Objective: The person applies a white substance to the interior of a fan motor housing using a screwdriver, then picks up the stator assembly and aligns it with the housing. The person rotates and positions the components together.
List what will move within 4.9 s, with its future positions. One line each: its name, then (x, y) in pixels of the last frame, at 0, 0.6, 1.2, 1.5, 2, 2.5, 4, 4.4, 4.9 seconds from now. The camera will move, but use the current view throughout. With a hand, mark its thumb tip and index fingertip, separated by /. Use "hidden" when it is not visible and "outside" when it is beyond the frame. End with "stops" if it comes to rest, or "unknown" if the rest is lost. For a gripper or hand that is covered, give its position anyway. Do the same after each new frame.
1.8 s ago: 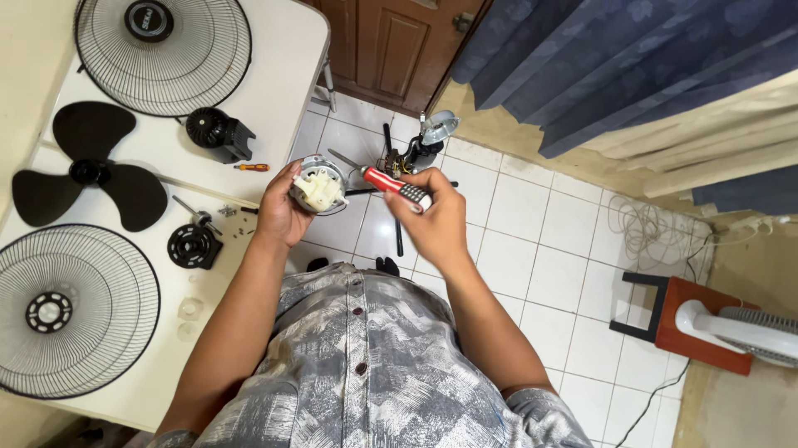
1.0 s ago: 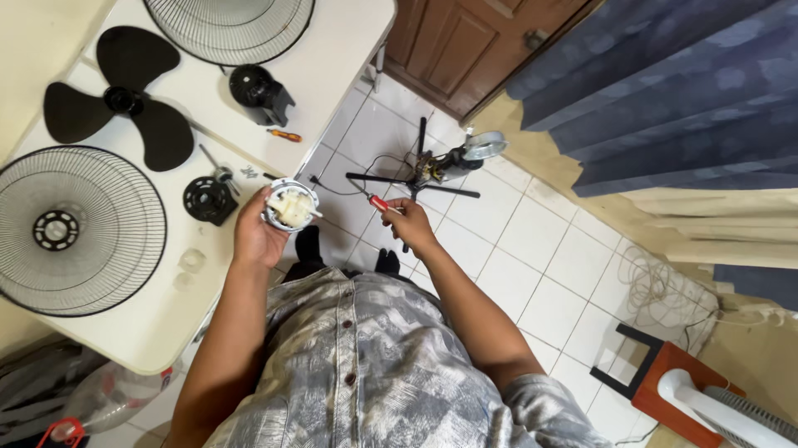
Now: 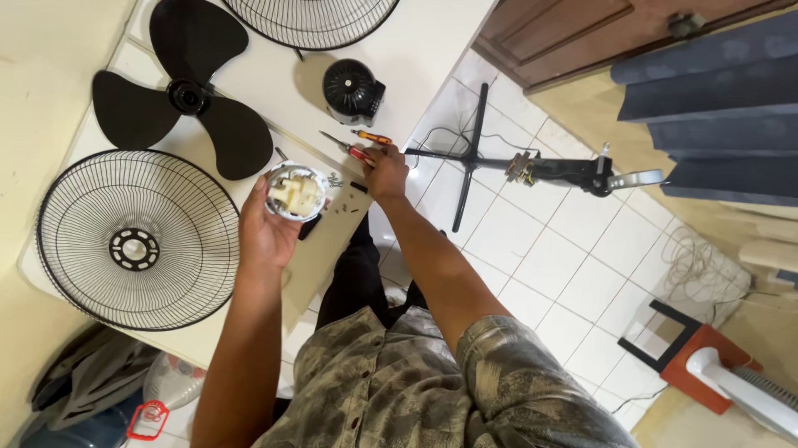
silver motor housing with white gearbox: (297, 193) (314, 178) (309, 176) (335, 170) (453, 238) (553, 276) (615, 310) (617, 318) (606, 311)
left hand: (259, 181)/(287, 175) (281, 165)/(299, 153) (275, 163)/(294, 151) (298, 170)/(314, 142) (428, 267)/(447, 202) (542, 278)/(537, 244) (598, 331)/(590, 253) (600, 341)/(592, 263) (597, 334)/(573, 262)
right hand: (365, 167)/(366, 151) (364, 174)/(372, 148) (374, 163)/(378, 138) (375, 197)/(379, 153) (476, 231)/(477, 212) (595, 276)/(608, 251) (606, 358)/(620, 355) (619, 367)/(632, 366) (609, 363)/(631, 357)

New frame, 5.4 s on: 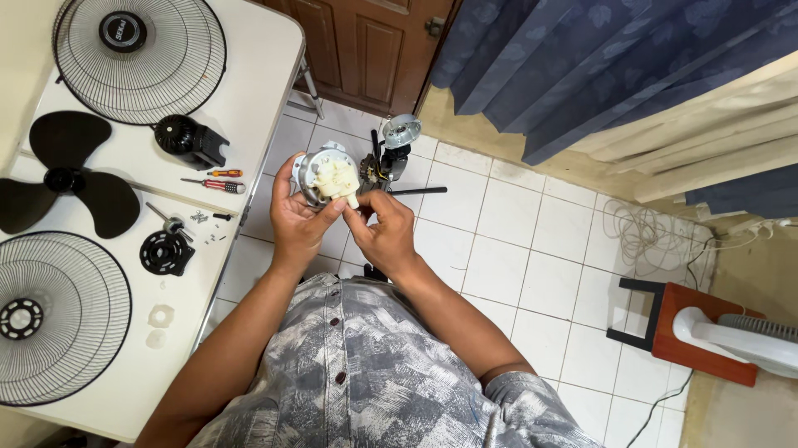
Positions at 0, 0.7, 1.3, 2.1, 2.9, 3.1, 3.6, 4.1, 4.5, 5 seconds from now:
silver motor housing with white gearbox: (329, 177) (277, 174) (241, 180) (283, 199) (267, 191) (264, 189) (252, 195) (272, 200) (293, 201) (309, 201)
left hand: (341, 201)/(303, 155) (293, 199)/(255, 152) (216, 197)/(222, 164) (249, 203)/(259, 184) (231, 186)/(259, 173) (224, 184)/(257, 176) (210, 189)/(240, 171) (244, 197)/(261, 178) (263, 191)/(289, 178) (281, 195)/(302, 182)
right hand: (344, 205)/(357, 204) (298, 202)/(304, 162) (269, 181)/(262, 172) (306, 174)/(293, 187) (290, 189)/(287, 177) (289, 187)/(285, 179) (279, 192)/(277, 184) (325, 193)/(320, 188) (390, 215)/(389, 208) (410, 208)/(412, 200)

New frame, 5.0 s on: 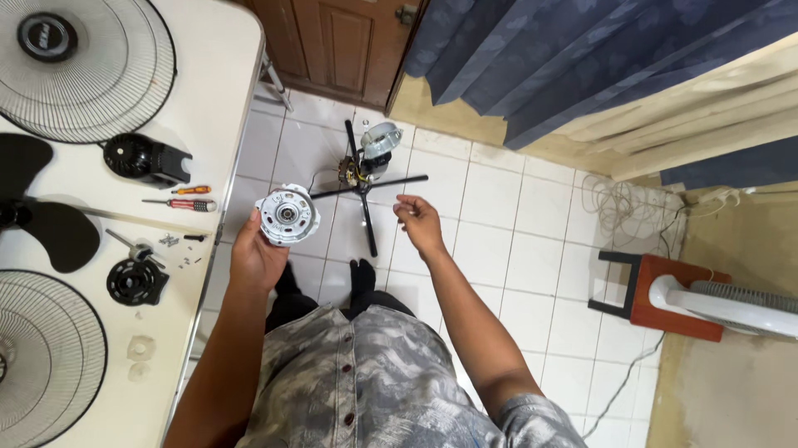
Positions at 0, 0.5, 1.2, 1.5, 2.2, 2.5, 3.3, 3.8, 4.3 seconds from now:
silver motor housing with white gearbox: (287, 214) (303, 205) (317, 216) (316, 221) (320, 244) (311, 249) (300, 259) (277, 259) (264, 261)
copper-wound stator: (350, 171) (350, 171) (350, 171) (354, 187) (349, 229) (351, 238) (350, 233) hidden hidden
black fan stand with silver motor cover: (373, 163) (373, 163) (378, 176) (378, 184) (374, 233) (376, 244) (376, 257) stops
left hand: (254, 211)/(277, 194) (273, 199)/(296, 186) (294, 209)/(313, 197) (294, 215)/(312, 202) (296, 239)/(315, 225) (286, 246)/(302, 238) (275, 255)/(292, 246) (251, 257)/(268, 244) (235, 259)/(251, 247)
right hand: (396, 208)/(397, 199) (376, 191)/(396, 169) (359, 183)/(385, 161) (362, 183)/(377, 169) (354, 212)/(376, 197) (355, 220)/(379, 203) (338, 236)/(342, 226) (344, 214)/(350, 206) (346, 218)/(350, 212)

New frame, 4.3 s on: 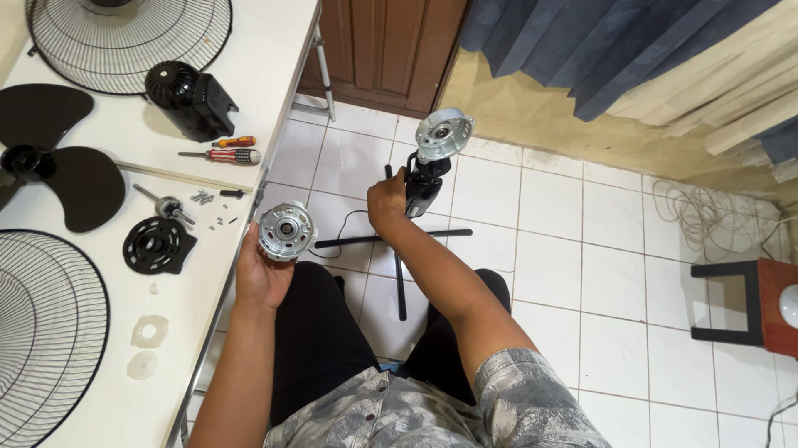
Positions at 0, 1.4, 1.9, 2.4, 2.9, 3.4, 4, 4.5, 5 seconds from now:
silver motor housing with white gearbox: (286, 231) (301, 228) (357, 224) (361, 227) (354, 227) (372, 228) (372, 229) (356, 232) (361, 216)
copper-wound stator: hidden (383, 195) (443, 192) (460, 193) (465, 196) (465, 213) (428, 210) (427, 211) (454, 196)
left hand: (249, 223)/(271, 214) (260, 215)/(308, 203) (324, 204)/(369, 198) (326, 206)/(373, 201) (318, 204)/(368, 193) (337, 207)/(379, 191) (360, 232)/(376, 205) (377, 270)/(354, 204) (365, 247)/(365, 186)
right hand: (384, 204)/(389, 200) (366, 230)/(404, 174) (443, 215)/(463, 178) (496, 212)/(459, 185) (488, 218)/(459, 186) (457, 244)/(478, 196) (417, 240)/(451, 194) (411, 237)/(453, 194) (485, 228)/(452, 181)

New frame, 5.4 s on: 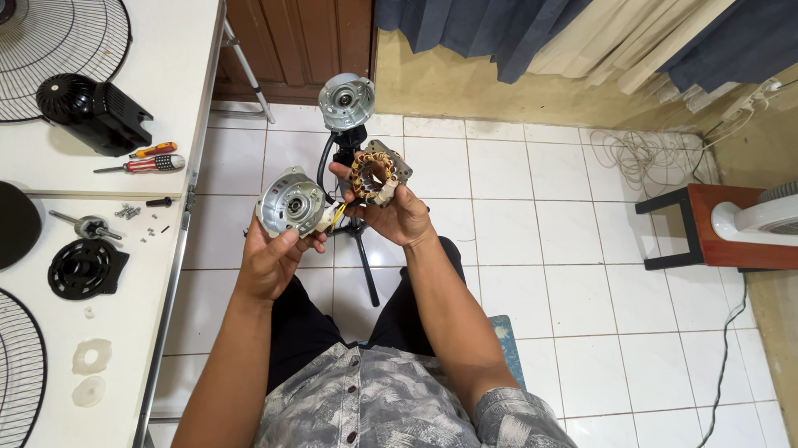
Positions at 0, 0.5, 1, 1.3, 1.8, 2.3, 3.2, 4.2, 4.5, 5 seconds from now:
silver motor housing with white gearbox: (294, 207) (279, 205) (288, 211) (287, 209) (288, 212) (283, 218) (296, 203) (313, 188) stops
copper-wound stator: (377, 174) (370, 173) (353, 182) (348, 187) (335, 199) (318, 218) (337, 187) (349, 174) stops
left hand: (293, 233)/(297, 192) (272, 227)/(276, 189) (268, 228)/(274, 186) (279, 228)/(257, 188) (271, 230)/(264, 186) (258, 234)/(265, 195) (260, 187)/(289, 182) (298, 212)/(290, 180) stops
right hand: (405, 188)/(358, 155) (385, 188)/(361, 159) (341, 216)/(357, 159) (335, 223)/(350, 161) (315, 234)/(341, 171) (299, 249)/(321, 189) (318, 214)/(343, 166) (344, 189)/(349, 162) stops

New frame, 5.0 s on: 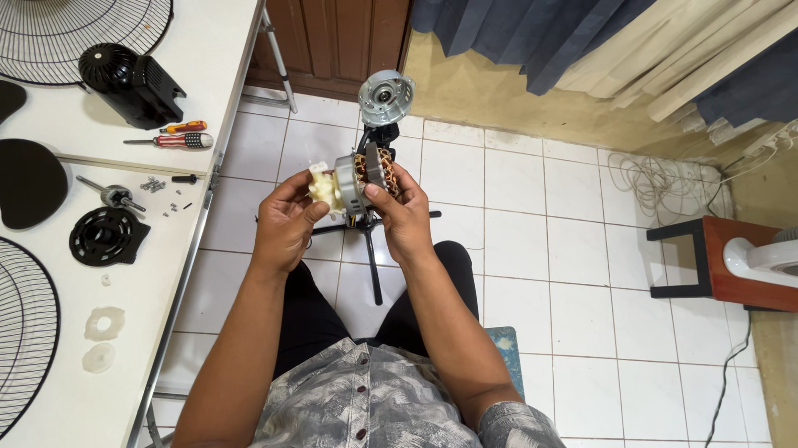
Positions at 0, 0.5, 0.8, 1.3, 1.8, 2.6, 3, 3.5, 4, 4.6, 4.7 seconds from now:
silver motor housing with white gearbox: (342, 184) (333, 191) (315, 204) (325, 197) (324, 186) (315, 195) (318, 191) (315, 186) (316, 193) (322, 194) (323, 189)
copper-wound stator: (377, 172) (377, 172) (372, 176) (373, 178) (374, 178) (375, 176) (384, 172) (397, 172) (386, 177) (381, 186) (380, 185)
left hand: (328, 204)/(322, 170) (317, 206)/(321, 172) (280, 179)/(304, 170) (291, 184)/(313, 174) (291, 183)/(320, 169) (279, 174)/(311, 187) (285, 178)/(315, 182) (280, 176)/(312, 182) (283, 180)/(312, 186) (287, 174)/(318, 185) (288, 170)/(318, 183)
right hand: (370, 186)/(375, 160) (366, 188)/(376, 156) (358, 194)/(372, 158) (360, 193)/(374, 158) (361, 195)/(375, 159) (362, 195)/(378, 158) (372, 187)/(386, 159) (389, 178)/(397, 163) (368, 204)/(396, 154) (365, 218)/(388, 159) (365, 215)/(384, 159)

